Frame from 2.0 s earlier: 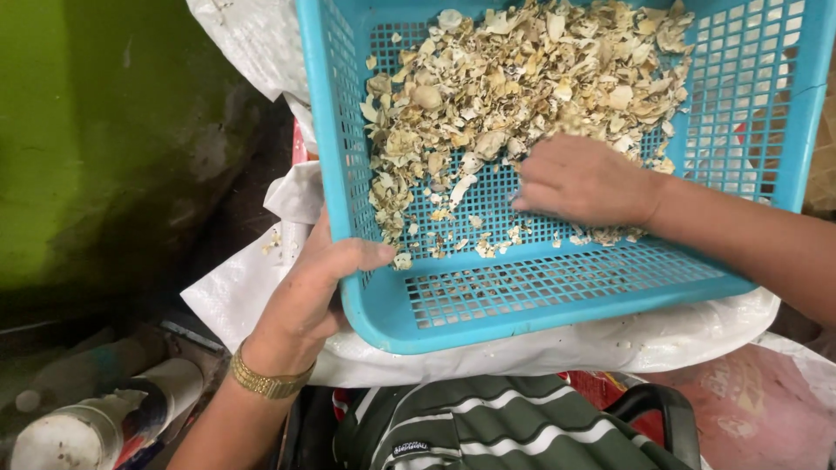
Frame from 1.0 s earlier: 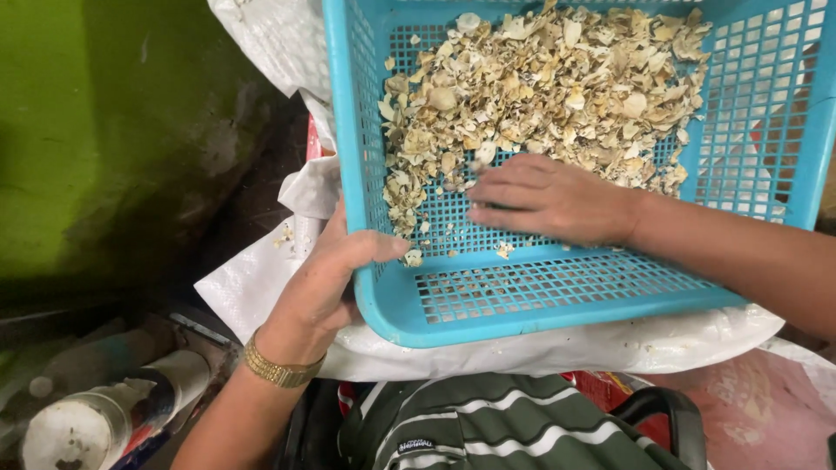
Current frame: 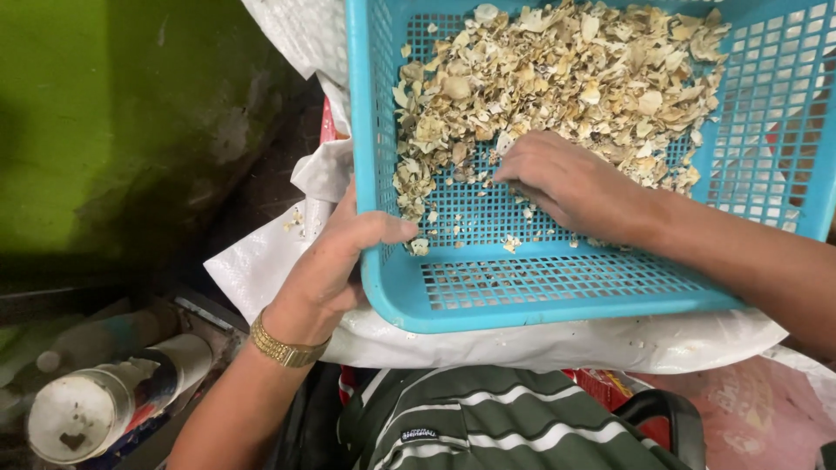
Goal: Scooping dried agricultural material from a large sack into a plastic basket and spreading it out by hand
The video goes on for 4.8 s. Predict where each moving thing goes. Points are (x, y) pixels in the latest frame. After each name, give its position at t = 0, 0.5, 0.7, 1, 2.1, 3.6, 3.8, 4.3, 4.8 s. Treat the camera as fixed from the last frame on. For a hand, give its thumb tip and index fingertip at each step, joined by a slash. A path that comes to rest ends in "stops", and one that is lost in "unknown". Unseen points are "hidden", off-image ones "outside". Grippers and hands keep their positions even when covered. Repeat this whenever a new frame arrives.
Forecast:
blue plastic basket: (577, 128) (580, 126) (587, 131) (582, 131) (584, 126) (584, 124) (585, 126) (568, 121) (537, 105)
pile of dried beige flakes: (551, 94) (552, 90) (556, 98) (552, 98) (578, 95) (551, 104) (548, 82) (546, 105) (506, 102)
left hand: (443, 232)/(419, 141) (443, 231)/(420, 140) (441, 228)/(420, 140) (440, 226)/(418, 139) (411, 188)/(413, 140) (432, 182)/(398, 123) (419, 192)/(404, 130) (398, 198)/(411, 167) (403, 210)/(397, 154)
right hand: (505, 187)/(501, 187) (517, 183)/(487, 182) (541, 191)/(499, 190) (545, 183)/(500, 185) (505, 154)/(472, 124) (503, 248)/(455, 204) (538, 176)/(503, 132) (481, 224)/(444, 186) (589, 104)/(599, 51)

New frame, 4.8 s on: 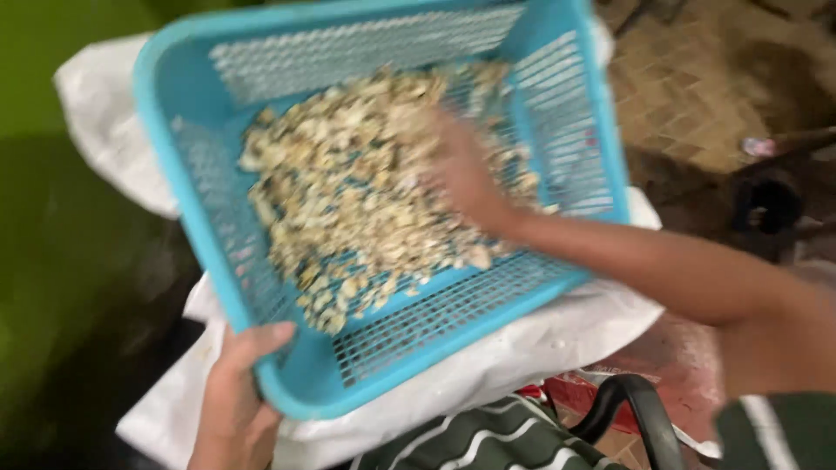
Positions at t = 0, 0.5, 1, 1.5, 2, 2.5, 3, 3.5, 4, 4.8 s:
blue plastic basket: (389, 185) (377, 189) (379, 198) (382, 207) (385, 206) (385, 207) (386, 216) stops
pile of dried beige flakes: (372, 183) (360, 191) (374, 202) (372, 205) (345, 209) (360, 203) (332, 229) (350, 229) (355, 228) (364, 226)
left hand: (293, 330)/(283, 268) (271, 320)/(281, 268) (285, 327)/(278, 253) (293, 333)/(280, 259) (284, 333)/(275, 256) (287, 334)/(278, 253) (295, 334)/(250, 249) (301, 336)/(256, 248) (297, 338)/(257, 251) (296, 340)/(261, 251)
right hand: (441, 162)/(431, 119) (472, 118)/(470, 59) (498, 146)/(506, 110) (471, 247)/(473, 203) (370, 298)/(347, 290) (433, 155)/(443, 163) (376, 268)/(355, 229) (374, 240)/(383, 206) (425, 153)/(410, 133) (464, 178)/(451, 162)

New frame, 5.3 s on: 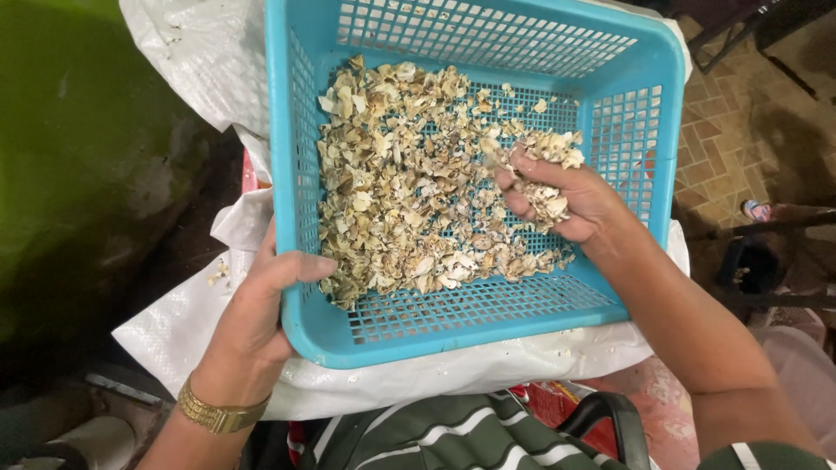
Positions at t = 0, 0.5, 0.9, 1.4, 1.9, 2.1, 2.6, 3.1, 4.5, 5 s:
blue plastic basket: (464, 176) (464, 175) (464, 175) (470, 177) (465, 175) (465, 175) (459, 172) (457, 176) (450, 187) (455, 187)
pile of dried beige flakes: (411, 189) (413, 188) (412, 186) (423, 189) (420, 182) (423, 183) (420, 183) (429, 184) (391, 193) (382, 209)
left hand: (354, 270)/(323, 177) (353, 271)/(322, 181) (352, 271)/(322, 178) (331, 256)/(335, 186) (328, 257)/(333, 186) (326, 258)/(332, 186) (327, 258)/(327, 182) (328, 259)/(327, 186) (349, 277)/(315, 172) (356, 281)/(319, 179)
right hand: (519, 165)/(512, 165) (519, 170)/(509, 169) (530, 143)/(532, 167) (604, 120)/(555, 110) (617, 89)/(621, 117) (571, 134)/(568, 106) (568, 125)/(570, 149) (536, 176)/(552, 183) (451, 180)/(460, 115) (390, 142)/(403, 84)

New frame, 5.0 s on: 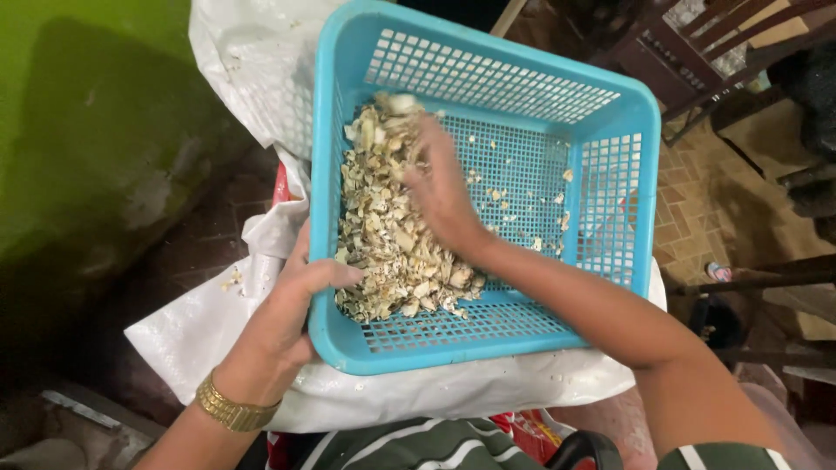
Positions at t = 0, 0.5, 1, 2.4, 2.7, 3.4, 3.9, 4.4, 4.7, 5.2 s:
pile of dried beige flakes: (396, 225) (412, 258) (426, 247) (442, 240) (445, 235) (417, 244) (425, 261) (478, 252) (493, 222) (498, 238)
left hand: (383, 281)/(344, 191) (364, 267)/(348, 188) (376, 273)/(342, 181) (377, 269)/(342, 182) (373, 267)/(340, 181) (353, 266)/(348, 194) stops
right hand: (408, 162)/(421, 113) (446, 253)/(436, 244) (503, 175)/(511, 167) (524, 177)/(537, 179) (528, 184)/(510, 141) (414, 192)/(402, 129) (358, 224)/(337, 157) (456, 255)/(435, 238) (449, 247)/(421, 227) (478, 177)/(459, 178)

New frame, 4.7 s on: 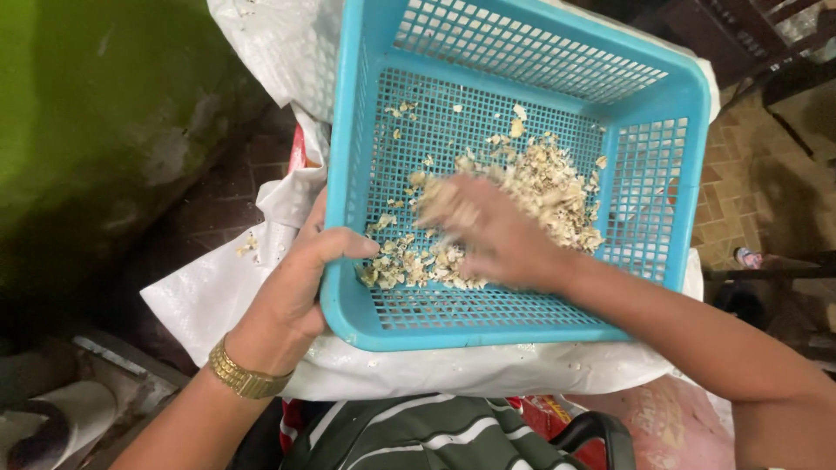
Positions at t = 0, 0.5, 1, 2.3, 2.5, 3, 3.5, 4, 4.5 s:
pile of dried beige flakes: (522, 209) (525, 226) (523, 224) (522, 208) (523, 197) (535, 185) (530, 182) (550, 178) (559, 184)
right hand: (472, 232)/(446, 209) (509, 160)/(489, 160) (539, 160)/(543, 162) (533, 177)/(533, 207) (512, 195)/(527, 221) (431, 238)/(416, 214) (468, 256)/(445, 252) (436, 197)/(411, 186) (432, 190)/(417, 141)

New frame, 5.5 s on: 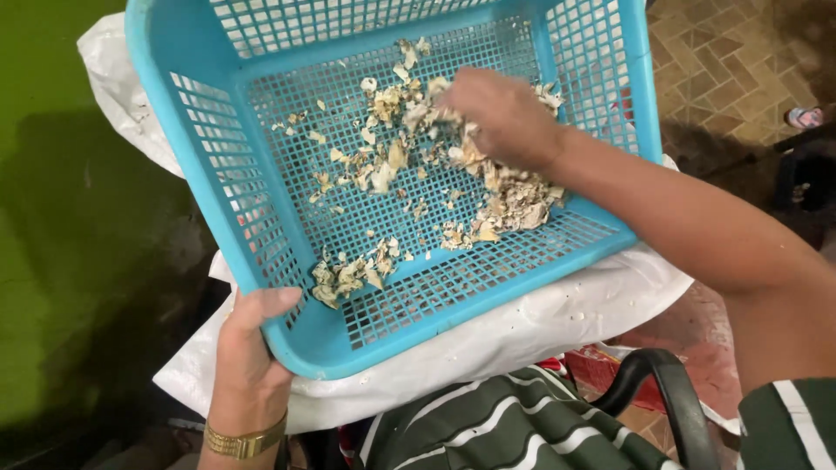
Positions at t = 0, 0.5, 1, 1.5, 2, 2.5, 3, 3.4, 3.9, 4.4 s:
blue plastic basket: (408, 150) (425, 143) (423, 153) (416, 157) (415, 162) stops
pile of dried beige flakes: (477, 157) (471, 158) (450, 154) (427, 174) (382, 206) (404, 214) (373, 240) (384, 206) (383, 203) (349, 197)
left hand: (297, 292)/(293, 223) (294, 293)/(294, 223) (298, 290)/(295, 213) (310, 288)/(289, 214) (323, 296)/(293, 215) (311, 294)/(289, 220) (300, 293)/(298, 227) (306, 291)/(303, 224) (312, 291)/(287, 222) (308, 278)/(290, 226)
right hand: (449, 115)/(444, 131) (464, 92)/(412, 60) (503, 157)/(503, 75) (452, 230)/(437, 186) (386, 173)/(401, 99) (434, 166)/(412, 145) (428, 240)/(403, 240) (407, 155)/(388, 112) (404, 168)/(382, 150) (343, 246)/(306, 225)

